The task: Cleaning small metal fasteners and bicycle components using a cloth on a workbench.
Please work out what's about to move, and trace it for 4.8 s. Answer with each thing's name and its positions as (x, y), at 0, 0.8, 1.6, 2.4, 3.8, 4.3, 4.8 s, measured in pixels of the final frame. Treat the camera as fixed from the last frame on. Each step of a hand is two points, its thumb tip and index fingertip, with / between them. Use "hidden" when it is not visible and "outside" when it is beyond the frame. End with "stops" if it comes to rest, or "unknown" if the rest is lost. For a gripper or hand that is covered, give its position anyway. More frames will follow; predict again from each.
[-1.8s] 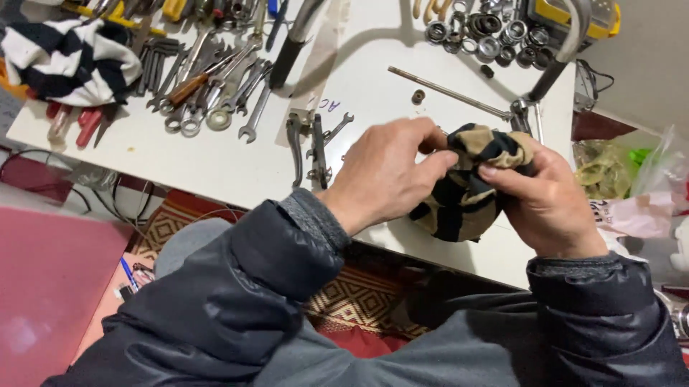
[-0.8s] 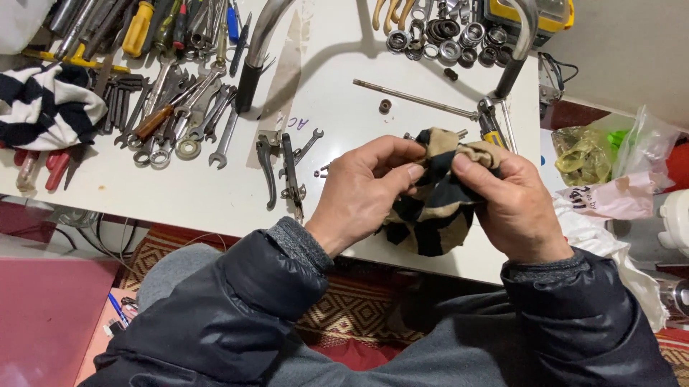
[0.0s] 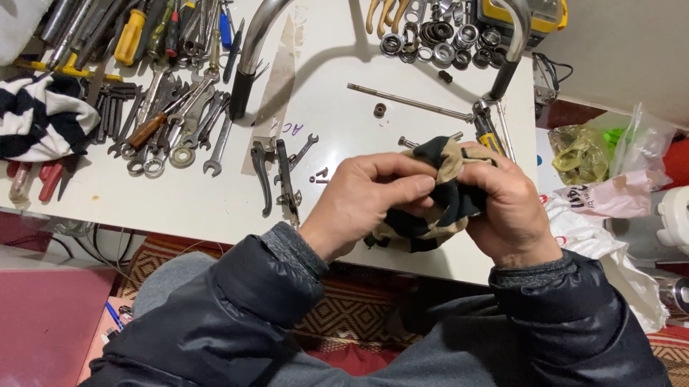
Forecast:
black and tan patterned cloth: (439, 198) (442, 216) (432, 216) (445, 232) (434, 233) (424, 237) (427, 236)
left hand: (427, 182)/(432, 170) (431, 182)/(440, 158) (436, 173)/(429, 151) (448, 193)/(449, 168) (429, 184)/(431, 169) (409, 186)/(423, 182) (413, 191)/(423, 187)
right hand: (460, 173)/(450, 155) (460, 182)/(447, 163) (450, 179)/(447, 157) (466, 192)/(454, 182) (440, 180)/(437, 195) (427, 188)/(426, 203) (427, 189)/(427, 205)

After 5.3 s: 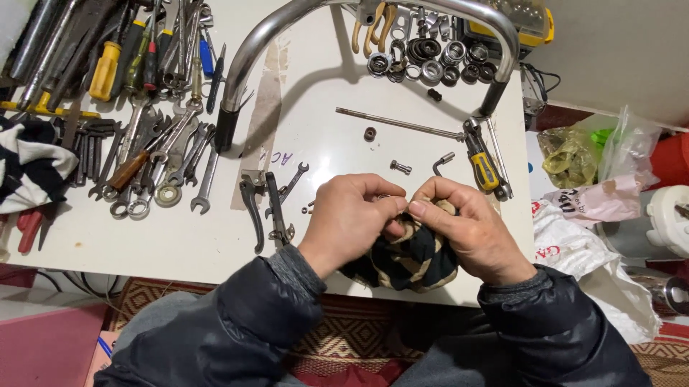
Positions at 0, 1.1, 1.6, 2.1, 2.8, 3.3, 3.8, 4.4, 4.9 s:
black and tan patterned cloth: (409, 249) (410, 236) (415, 235) (420, 221) (409, 233) (408, 234) (411, 231) (422, 224) (417, 226)
small shiny metal ring fitting: hidden hidden hidden (422, 182) hidden hidden hidden (408, 191) (403, 192)
left hand: (399, 205)/(404, 199) (400, 196)/(403, 189) (422, 199)/(428, 186) (410, 173)/(414, 169) (424, 188)/(413, 182) (424, 192)/(411, 184) (417, 187)/(410, 181) (396, 180)/(405, 182) (391, 182)/(398, 182)
right hand: (413, 203)/(414, 213) (415, 205)/(415, 177) (416, 200)/(422, 182) (447, 178)/(452, 158) (426, 186)/(433, 171) (427, 192)/(431, 171) (429, 195)/(435, 167) (427, 196)/(429, 172) (419, 198)/(423, 174)

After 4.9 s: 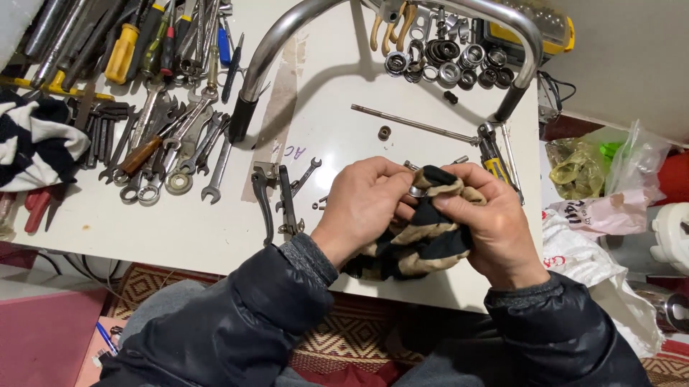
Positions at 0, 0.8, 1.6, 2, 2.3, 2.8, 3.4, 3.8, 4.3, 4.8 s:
small shiny metal ring fitting: (416, 191) hidden (417, 193) (411, 183) (405, 174) (411, 195) (414, 193) (416, 192) (424, 200) (416, 199)
left hand: (406, 180)/(410, 181) (407, 181)/(412, 181) (405, 178)/(410, 180) (406, 184)/(409, 183) (393, 168)/(404, 168) (410, 175)/(415, 187) (420, 180)/(414, 190) (418, 171)/(415, 182) (428, 181)/(423, 191) (424, 176)/(419, 185)
right hand: (433, 197)/(436, 174) (423, 196)/(427, 185) (434, 195)/(441, 185) (421, 201)/(427, 190) (450, 184)/(449, 170) (431, 194)/(431, 178) (430, 195)/(437, 178) (432, 195)/(425, 193) (426, 208)/(433, 191) (419, 207)/(425, 196)

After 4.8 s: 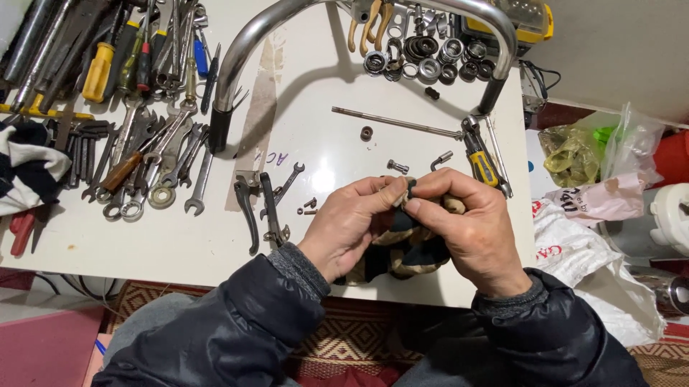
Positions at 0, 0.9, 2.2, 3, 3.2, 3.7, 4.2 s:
left hand: (409, 176)/(406, 185) (402, 173)/(402, 196) (395, 193)/(401, 200) (393, 192)/(405, 200) (398, 194)/(408, 193) (401, 206)/(402, 178) (405, 205)/(417, 180)
right hand: (407, 207)/(413, 196) (401, 209)/(405, 190) (412, 196)/(417, 185) (429, 197)/(430, 182) (416, 200)/(416, 186) (409, 202)/(415, 187) (413, 201)/(424, 192)

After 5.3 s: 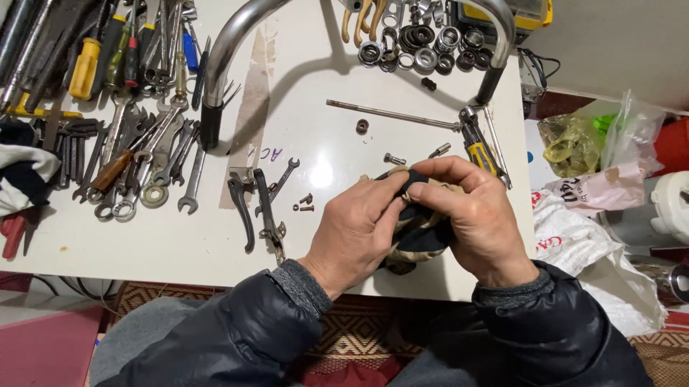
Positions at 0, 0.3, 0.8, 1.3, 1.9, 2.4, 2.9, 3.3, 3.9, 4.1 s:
black and tan patterned cloth: (418, 226) (416, 223) (412, 229) (406, 232) (407, 231) (404, 230) (406, 231) (410, 222) (420, 226) (416, 228)
left hand: (402, 197)/(409, 171) (403, 199)/(412, 172) (402, 195)/(408, 169) (395, 209)/(405, 194) (391, 196)/(405, 173) (393, 195)/(403, 174) (401, 200)/(410, 175) (394, 196)/(407, 175) (404, 202)/(409, 178) (402, 202)/(408, 179)
right hand: (412, 191)/(420, 170) (421, 188)/(420, 178) (414, 198)/(417, 179) (412, 196)/(407, 192) (415, 188)/(410, 181) (418, 184)/(418, 176) (417, 190)/(418, 181) (423, 180)/(419, 165) (425, 182)/(422, 166) (419, 189)/(416, 177)

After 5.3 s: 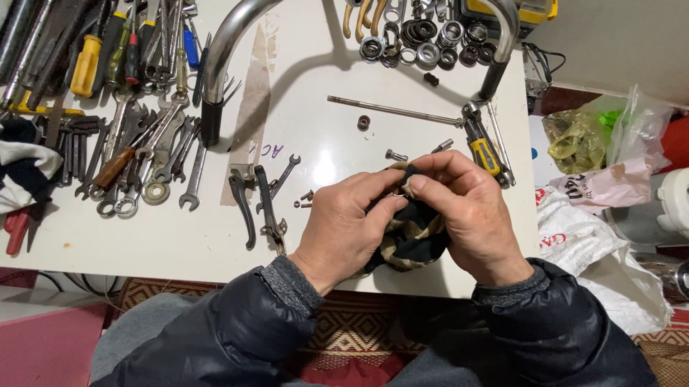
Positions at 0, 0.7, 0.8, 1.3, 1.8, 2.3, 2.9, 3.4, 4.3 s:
black and tan patterned cloth: (411, 224) (406, 222) (406, 211) (405, 229) (403, 236) (399, 225) (397, 239) (394, 245) (391, 250)
small shiny metal ring fitting: hidden hidden hidden hidden hidden (400, 185) (401, 192) (398, 195) (393, 200)
left hand: (403, 196)/(405, 170) (401, 194)/(402, 170) (391, 179)/(390, 163) (394, 177)/(397, 176) (398, 187)/(400, 181) (384, 185)/(383, 167) (389, 191)/(387, 179) (386, 190)/(388, 182) (386, 184)/(387, 176)
right hand: (412, 183)/(413, 166) (428, 166)/(428, 160) (444, 157)/(445, 151) (408, 187)/(414, 174) (419, 204)/(425, 183) (430, 195)/(429, 187) (407, 207)/(407, 212) (402, 201)/(402, 217) (408, 207)/(401, 215)

